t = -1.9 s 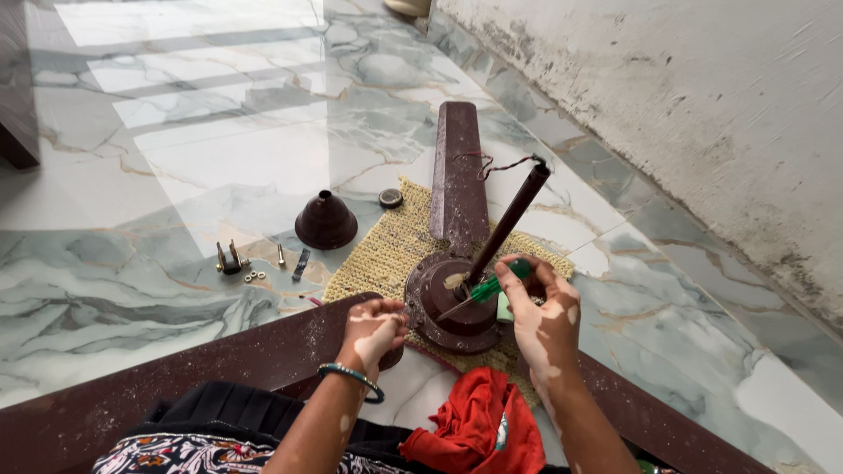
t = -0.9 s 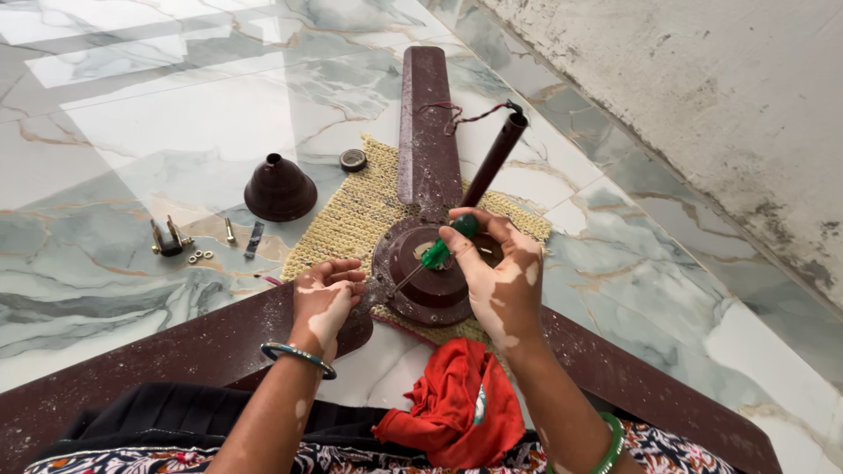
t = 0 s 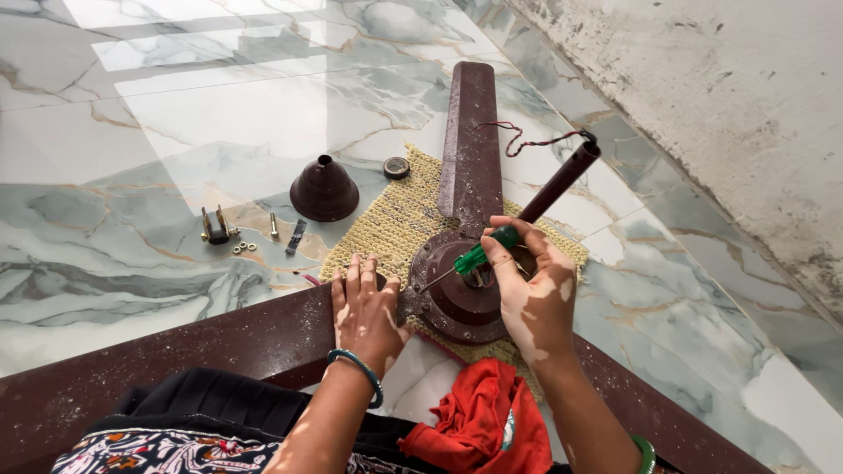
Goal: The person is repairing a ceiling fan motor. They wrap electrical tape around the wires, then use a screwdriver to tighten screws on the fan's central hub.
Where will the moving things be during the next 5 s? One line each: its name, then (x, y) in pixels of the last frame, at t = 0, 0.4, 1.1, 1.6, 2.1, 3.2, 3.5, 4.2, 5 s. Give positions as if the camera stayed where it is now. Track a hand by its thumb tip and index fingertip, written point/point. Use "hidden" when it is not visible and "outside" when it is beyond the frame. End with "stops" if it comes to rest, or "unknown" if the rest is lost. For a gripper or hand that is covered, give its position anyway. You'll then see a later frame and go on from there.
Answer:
green-handled screwdriver: (466, 263) (458, 250) (448, 251) (447, 248) (445, 247) (445, 248) (444, 249) (426, 243) (426, 250)
left hand: (412, 333)/(395, 282) (415, 349)/(363, 257) (402, 359)/(363, 256) (380, 335)/(362, 257) (380, 338)/(362, 258) (381, 337)/(363, 255) (380, 337)/(362, 255) (381, 338)/(364, 261) (377, 338)/(364, 262)
right hand: (486, 242)/(491, 224) (479, 228)/(485, 207) (458, 231)/(475, 203) (465, 232)/(473, 189) (460, 232)/(469, 190) (460, 233)/(470, 191) (455, 232)/(466, 191) (435, 223)/(422, 187) (425, 228)/(430, 201)

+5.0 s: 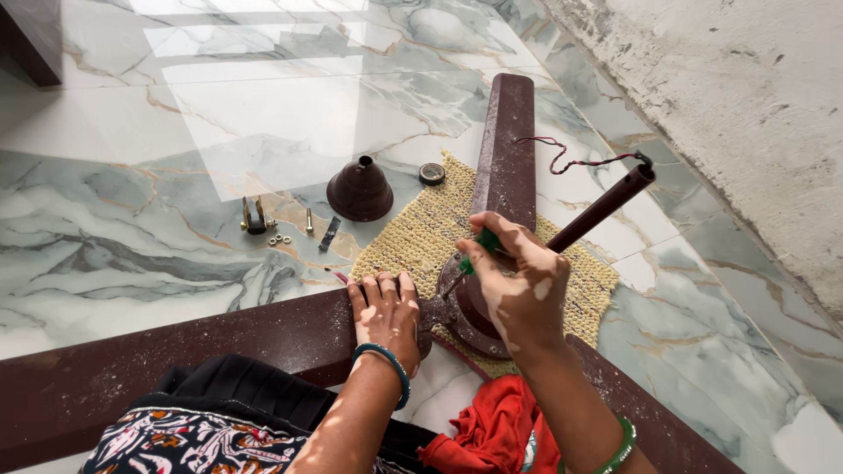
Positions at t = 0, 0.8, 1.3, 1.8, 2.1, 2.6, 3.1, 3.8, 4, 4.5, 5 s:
left hand: (402, 346)/(396, 269) (402, 364)/(398, 271) (404, 363)/(399, 270) (402, 364)/(399, 272) (400, 365)/(398, 272) (403, 366)/(400, 271) (400, 361)/(399, 271) (423, 371)/(403, 265) (433, 357)/(406, 268) (462, 271)/(458, 249) (464, 263)/(465, 243)
right hand: (469, 243)/(476, 217) (476, 245)/(475, 210) (476, 240)/(501, 213) (475, 237)/(497, 221) (477, 237)/(494, 218) (467, 240)/(477, 214) (481, 238)/(484, 202) (467, 238)/(482, 202) (468, 236)/(495, 217) (475, 237)/(488, 217) (471, 240)/(478, 215)

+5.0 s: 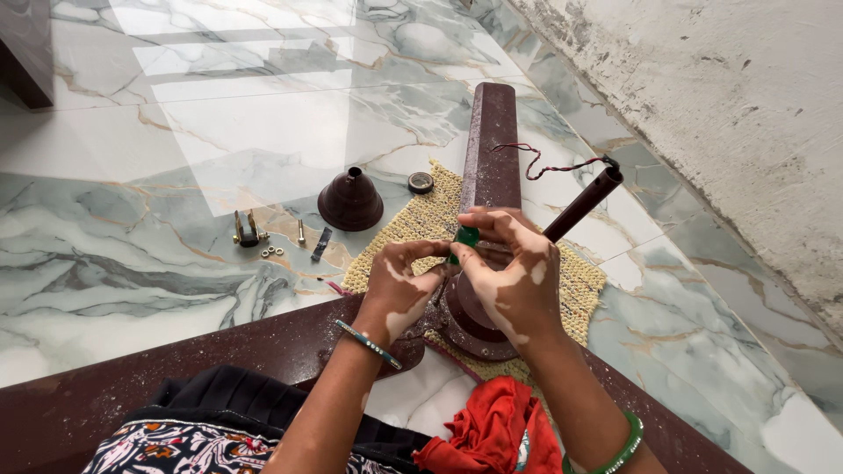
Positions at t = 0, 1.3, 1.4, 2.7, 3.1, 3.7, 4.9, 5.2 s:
right hand: (457, 244)/(462, 220) (466, 236)/(476, 222) (466, 237)/(476, 222) (470, 241)/(467, 218) (469, 240)/(471, 221) (479, 240)/(463, 218) (461, 239)/(476, 221) (464, 238)/(472, 220)

